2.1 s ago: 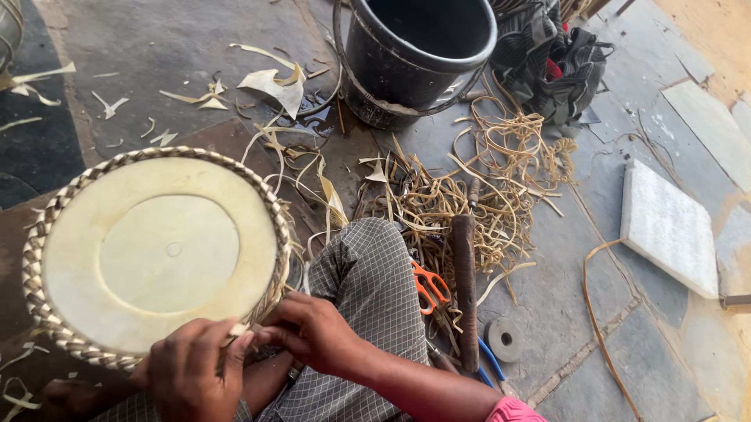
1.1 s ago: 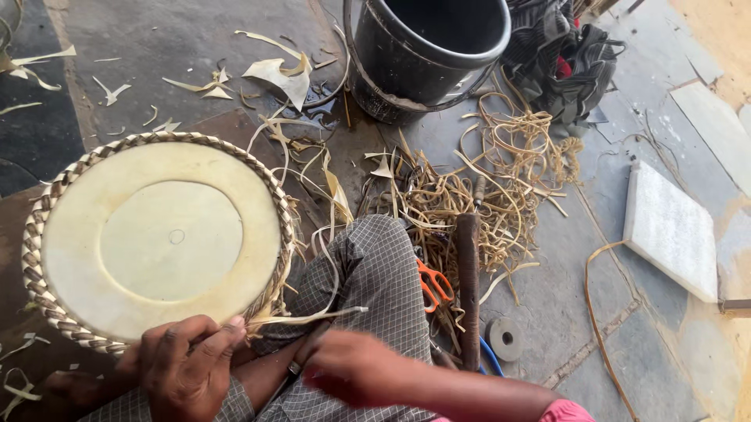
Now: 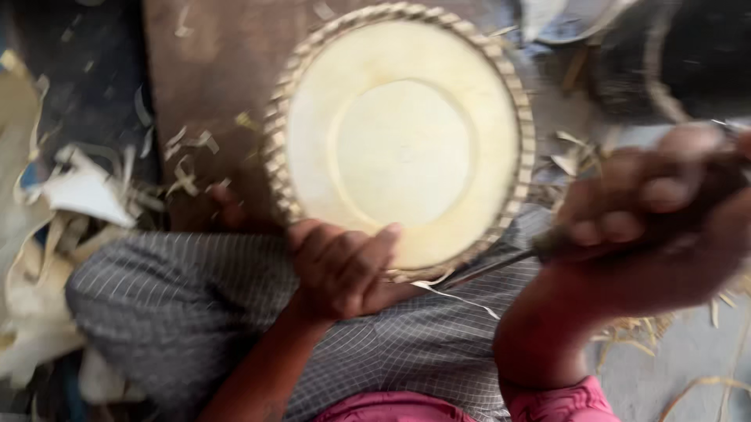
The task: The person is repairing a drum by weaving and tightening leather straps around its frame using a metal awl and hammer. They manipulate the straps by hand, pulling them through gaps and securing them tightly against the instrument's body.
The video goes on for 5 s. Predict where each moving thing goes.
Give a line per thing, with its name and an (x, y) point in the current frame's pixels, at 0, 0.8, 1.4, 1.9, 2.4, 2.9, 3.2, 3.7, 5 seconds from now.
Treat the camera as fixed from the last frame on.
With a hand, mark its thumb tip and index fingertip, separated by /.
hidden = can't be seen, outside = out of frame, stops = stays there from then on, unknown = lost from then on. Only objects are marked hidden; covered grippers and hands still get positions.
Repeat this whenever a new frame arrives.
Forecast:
tabla drum with braided rim: (401, 147) (392, 120) (385, 136) (402, 131) (407, 124) stops
metal awl with wooden handle: (610, 225) (458, 166) (429, 200) (429, 208) (429, 208) (429, 208) (429, 208) (408, 162) (407, 142)
pale leather strap: (455, 298) (455, 298) (455, 298) (369, 293) (380, 282) (371, 273) (380, 272) (377, 261) (366, 257)
left hand: (406, 270)/(391, 228) (369, 238)/(383, 211) (368, 216)/(371, 195) (385, 256)/(371, 259) (372, 246)/(367, 255) (398, 300)/(401, 269) (394, 290)/(393, 273) (370, 235)/(369, 229) (370, 240)/(373, 233)
right hand: (736, 186)/(746, 150) (543, 149)/(520, 132) (404, 167)/(487, 107) (378, 322)/(358, 307) (405, 294)/(391, 307) (405, 299)/(400, 291) (404, 287)/(408, 273) (382, 101)/(407, 48) (384, 90)/(401, 54)

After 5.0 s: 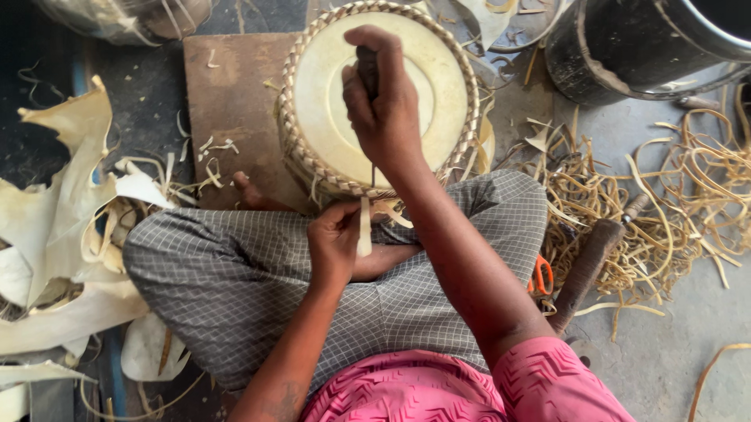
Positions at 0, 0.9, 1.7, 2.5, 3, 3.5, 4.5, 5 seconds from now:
tabla drum with braided rim: (380, 101) (380, 101) (366, 86) (371, 109) (372, 109) (370, 112) (377, 99) (370, 112)
metal awl with wooden handle: (370, 94) (406, 106) (440, 6) (408, 285) stops
pale leather strap: (365, 227) (355, 221) (376, 200) (372, 226) (370, 226) (368, 229) (374, 220) (366, 234)
left hand: (366, 212)/(368, 208) (355, 201)/(344, 201) (371, 191)/(382, 181) (393, 235)/(371, 176) (391, 227)/(373, 179) (389, 234)/(375, 189) (392, 227)/(378, 186) (390, 231)/(367, 178)
right hand: (352, 69)/(356, 39) (386, 68)/(375, 45) outside (574, 75)/(537, 75) outside outside unknown

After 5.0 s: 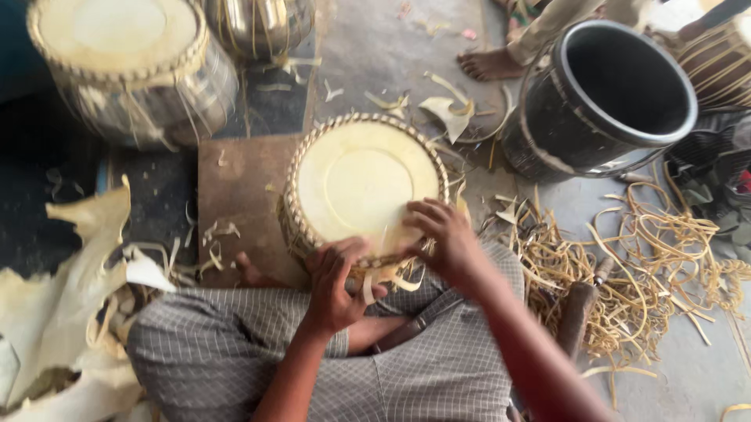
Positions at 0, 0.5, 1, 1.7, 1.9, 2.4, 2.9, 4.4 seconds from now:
pale leather strap: (368, 287) (371, 281) (389, 260) (422, 223) (418, 287) (392, 207) stops
left hand: (389, 286)/(366, 242) (383, 272)/(364, 240) (371, 270)/(370, 253) (377, 268)/(367, 253) (376, 264)/(370, 254) (373, 265)/(367, 256) (373, 267)/(367, 254) (377, 246)/(367, 246)
right hand: (407, 241)/(407, 210) (434, 286)/(437, 255) (398, 243)/(400, 242) (392, 244)/(389, 245) (381, 252)/(380, 247) (521, 104)/(512, 107) (409, 339)/(398, 323) (380, 323)/(377, 322)

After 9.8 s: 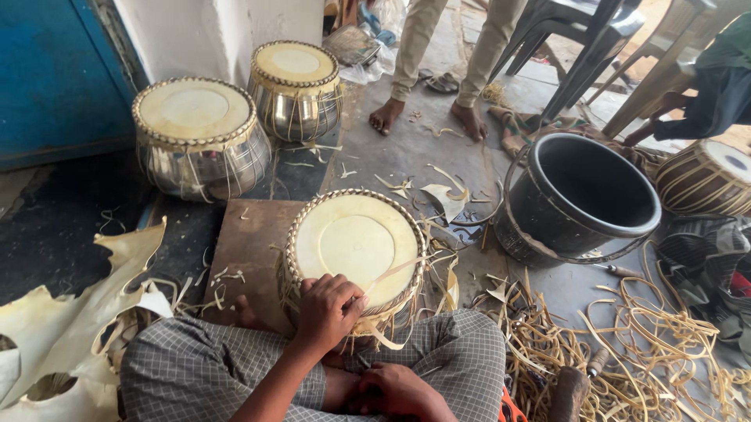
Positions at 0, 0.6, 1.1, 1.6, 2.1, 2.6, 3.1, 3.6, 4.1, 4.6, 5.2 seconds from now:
right hand: (364, 410)/(364, 391) (363, 412)/(365, 391) (372, 410)/(365, 391) (364, 417)/(369, 338) (378, 382)/(376, 372) (377, 399)/(372, 395) (378, 405)/(374, 396) (376, 412)/(373, 398) (375, 415)/(373, 398) (373, 420)/(372, 396) (377, 421)/(372, 398)

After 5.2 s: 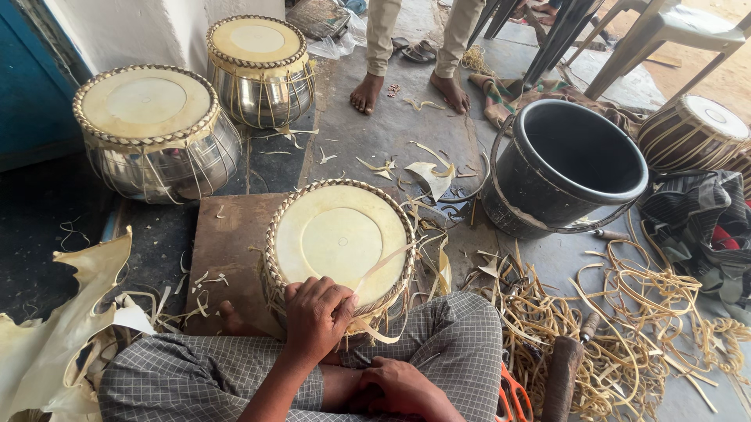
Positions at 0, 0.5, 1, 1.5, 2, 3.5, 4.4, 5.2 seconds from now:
tabla drum with braided rim: (339, 249) (337, 249) (336, 249) (328, 244) (338, 249) (342, 249) (354, 242) (358, 246)
pale leather strap: (380, 264) (380, 264) (380, 264) (380, 264) (369, 271) (363, 264) (367, 269) (380, 270)
left hand: (356, 297)/(348, 297) (348, 297)/(341, 298) (351, 298)/(345, 296) (347, 294)/(341, 290) (328, 269)/(327, 265) (315, 272)/(282, 239) (323, 271)/(289, 237) (319, 274)/(290, 241)
right hand: (372, 410)/(366, 386) (374, 400)/(361, 387) (372, 405)/(360, 385) (360, 282)/(354, 247) (365, 227)/(367, 221) (346, 214)/(355, 214) (326, 238)/(348, 231) (363, 191)/(368, 187)

